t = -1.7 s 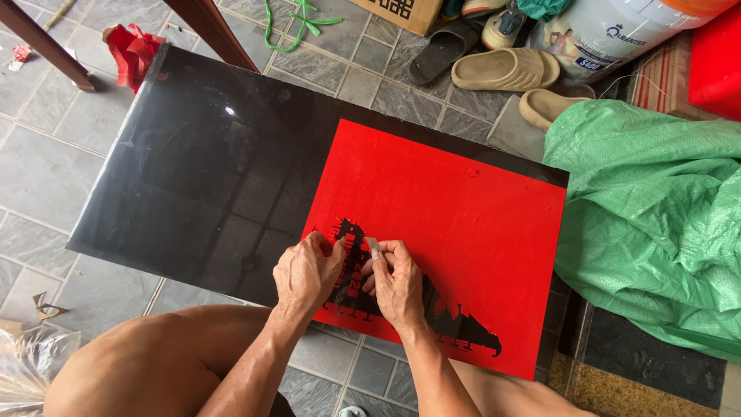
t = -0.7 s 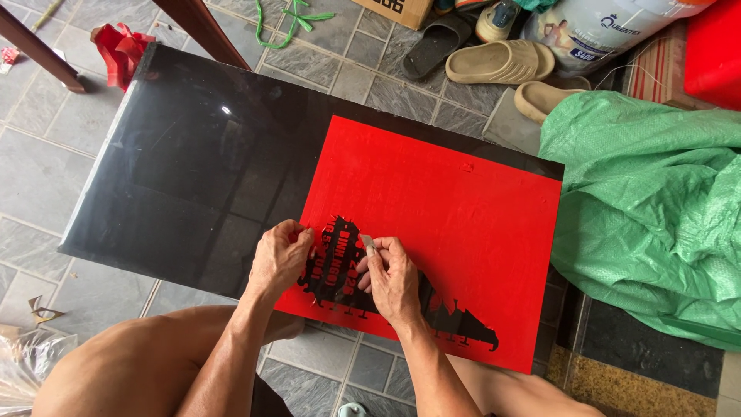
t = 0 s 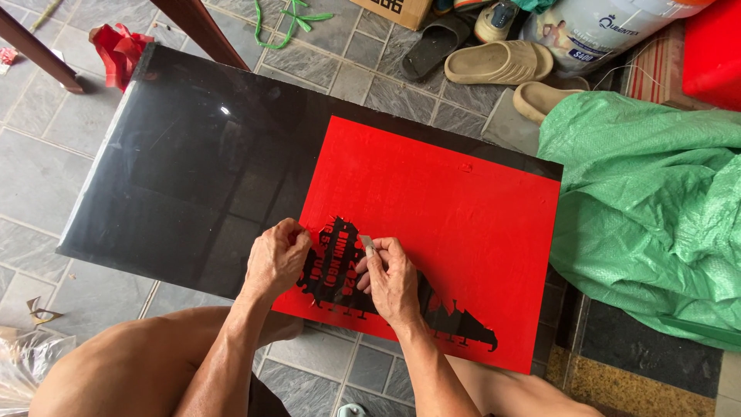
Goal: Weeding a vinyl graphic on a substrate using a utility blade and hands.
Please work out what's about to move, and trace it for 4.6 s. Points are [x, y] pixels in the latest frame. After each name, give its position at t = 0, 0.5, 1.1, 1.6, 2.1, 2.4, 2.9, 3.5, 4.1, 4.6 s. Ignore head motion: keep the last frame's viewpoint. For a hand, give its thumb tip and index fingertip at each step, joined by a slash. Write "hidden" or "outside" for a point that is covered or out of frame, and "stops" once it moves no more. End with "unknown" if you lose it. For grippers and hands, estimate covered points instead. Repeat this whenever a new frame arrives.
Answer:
small metal utility blade: [367, 243] [366, 242] [366, 242] [366, 243] [366, 241] [366, 243] [358, 247] [343, 250] [326, 240] [327, 237]
peeled red vinyl scrap: [308, 235] [311, 243] [307, 234] [312, 238] [302, 231] [290, 238] hidden hidden hidden hidden
left hand: [303, 230]/[304, 239] [303, 242]/[303, 252] [331, 238]/[300, 229] [316, 229]/[307, 243] [307, 220]/[302, 234] [285, 212]/[282, 219] [267, 228]/[260, 235] [258, 227]/[268, 226] [280, 266]/[294, 240] [291, 263]/[315, 223]
right hand: [369, 248]/[365, 249] [369, 248]/[365, 248] [369, 248]/[365, 249] [368, 248]/[366, 250] [369, 248]/[366, 248] [369, 247]/[367, 248] [363, 251]/[360, 255] [344, 249]/[343, 259] [325, 238]/[326, 248] [326, 234]/[324, 243]

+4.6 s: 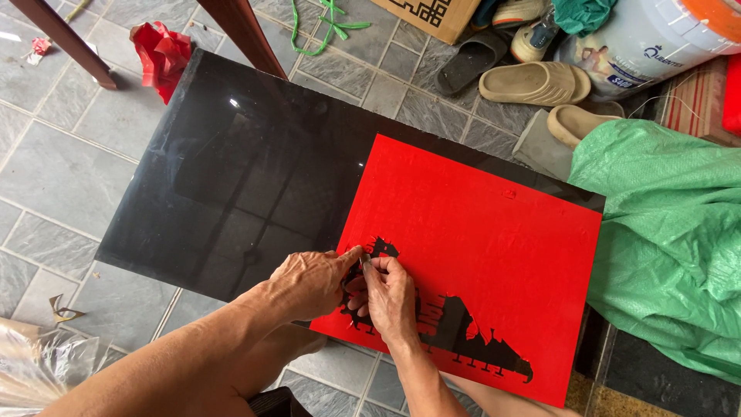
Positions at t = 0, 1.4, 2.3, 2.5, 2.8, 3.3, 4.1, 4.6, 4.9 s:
small metal utility blade: [366, 261] [416, 254] [412, 259] [381, 255] [363, 267] stops
peeled red vinyl scrap: hidden [362, 220] [343, 175] [325, 197] hidden hidden hidden hidden hidden
left hand: [331, 286]/[354, 246] [349, 227]/[347, 232] [346, 170]/[343, 171] [327, 209]/[327, 197] [312, 294]/[311, 298] [344, 295]/[344, 256] [333, 283]/[346, 258] [337, 276]/[350, 253] [346, 258]/[339, 259]
right hand: [366, 259]/[361, 267] [419, 253]/[412, 260] [415, 257]/[410, 262] [387, 259]/[380, 260] [365, 264]/[364, 273] [361, 266]/[361, 275] [362, 260]/[355, 266] [369, 256]/[364, 263] [374, 263]/[368, 268]

